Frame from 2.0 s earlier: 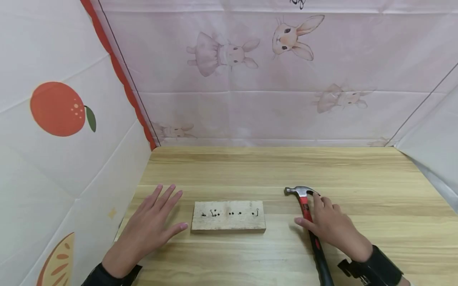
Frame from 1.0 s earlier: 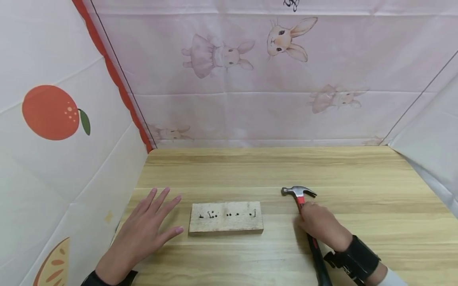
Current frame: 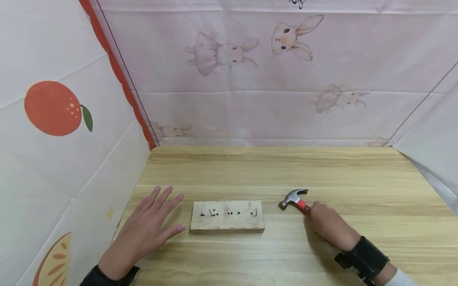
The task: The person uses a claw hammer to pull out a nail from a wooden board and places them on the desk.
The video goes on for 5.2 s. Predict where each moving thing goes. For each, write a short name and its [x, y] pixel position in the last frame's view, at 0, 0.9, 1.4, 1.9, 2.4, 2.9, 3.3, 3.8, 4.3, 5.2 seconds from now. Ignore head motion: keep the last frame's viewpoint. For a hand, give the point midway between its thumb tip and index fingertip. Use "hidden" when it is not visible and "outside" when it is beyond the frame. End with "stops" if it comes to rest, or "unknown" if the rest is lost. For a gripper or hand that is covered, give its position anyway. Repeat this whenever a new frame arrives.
red and black claw hammer: [332, 227] [339, 221] [326, 224] [315, 229] [302, 234] [298, 237] [296, 238] [291, 220] [294, 217] [308, 219]
left hand: [180, 212] [186, 209] [198, 209] [224, 220] [240, 230] [241, 239] [240, 239] [233, 227] [232, 226] [245, 243]
right hand: [311, 216] [314, 209] [304, 215] [290, 222] [283, 227] [278, 231] [272, 236] [253, 258] [264, 225] [311, 208]

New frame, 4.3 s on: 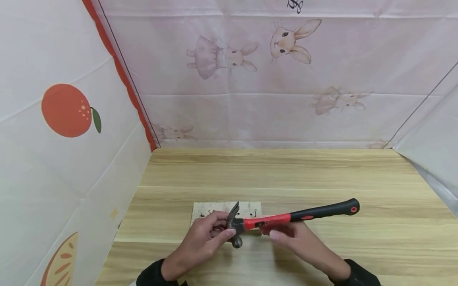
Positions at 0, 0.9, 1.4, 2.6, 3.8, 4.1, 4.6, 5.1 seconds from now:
red and black claw hammer: [292, 218] [306, 220] [312, 224] [299, 195] [282, 192] [288, 191] [300, 190] [307, 189]
left hand: [231, 226] [244, 244] [250, 260] [205, 210] [209, 215] stops
right hand: [263, 226] [309, 209] [311, 214] [287, 191] [267, 187] [277, 185] [295, 181] [304, 179]

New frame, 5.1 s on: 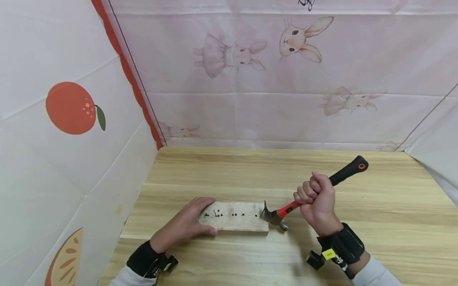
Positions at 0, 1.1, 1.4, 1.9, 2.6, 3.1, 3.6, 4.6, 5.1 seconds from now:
red and black claw hammer: [315, 192] [323, 189] [323, 192] [317, 201] [317, 205] [321, 212] [322, 222] [327, 224] [326, 224]
thin metal nail: [263, 212] [264, 216] [260, 220] [253, 230] [253, 232] [254, 241] [247, 242] [217, 254] [217, 257]
left hand: [213, 215] [226, 210] [232, 213] [245, 233] [247, 238] [248, 248] [242, 246] [204, 262] [205, 262]
right hand: [312, 182] [319, 181] [317, 184] [313, 192] [311, 197] [311, 207] [308, 221] [313, 222] [312, 222]

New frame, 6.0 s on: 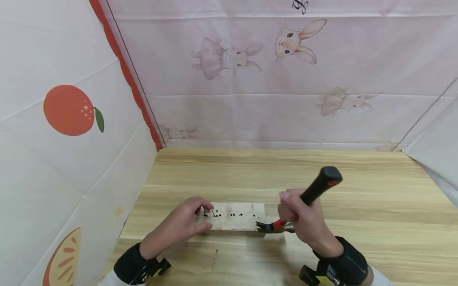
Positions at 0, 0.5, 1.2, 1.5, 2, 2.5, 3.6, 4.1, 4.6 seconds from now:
red and black claw hammer: [301, 203] [263, 193] [228, 183] [222, 182] [220, 182] [227, 181] [234, 178] [243, 177] [253, 175]
right hand: [286, 204] [249, 193] [213, 184] [208, 183] [204, 184] [212, 181] [221, 178] [232, 174] [245, 172]

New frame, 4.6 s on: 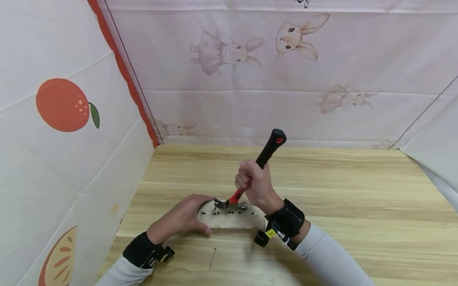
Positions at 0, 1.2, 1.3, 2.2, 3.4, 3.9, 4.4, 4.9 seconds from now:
red and black claw hammer: [253, 173] [275, 179] [277, 182] [286, 194] [319, 211] [315, 211] [307, 202] [261, 184]
thin metal nail: [215, 209] [221, 212] [222, 214] [227, 223] [203, 246] [207, 248] [205, 254] [205, 254]
left hand: [210, 214] [217, 212] [219, 215] [223, 225] [194, 252] [196, 252] [199, 239] [204, 209]
right hand: [244, 170] [268, 176] [269, 178] [273, 196] [305, 211] [302, 211] [291, 202] [249, 186]

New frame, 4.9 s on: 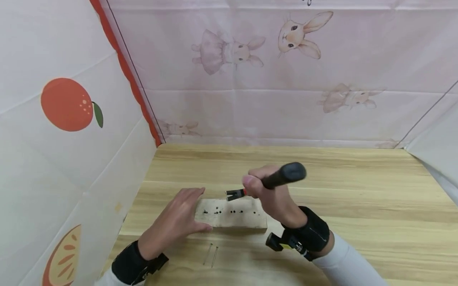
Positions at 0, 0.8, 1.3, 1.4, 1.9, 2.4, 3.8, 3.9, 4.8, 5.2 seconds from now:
red and black claw hammer: [263, 184] [210, 182] [202, 185] [201, 185] [196, 187] [203, 181] [237, 168] [240, 167] [260, 172] [271, 181]
thin metal nail: [205, 211] [205, 211] [205, 211] [205, 211] [204, 210] [203, 208] [205, 205] [205, 205] [215, 209] [221, 216]
left hand: [205, 209] [212, 211] [209, 213] [208, 213] [207, 211] [209, 212] [208, 212] [207, 213] [212, 212] [222, 225]
right hand: [250, 187] [199, 185] [192, 190] [190, 191] [188, 192] [190, 186] [228, 166] [231, 165] [251, 172] [259, 183]

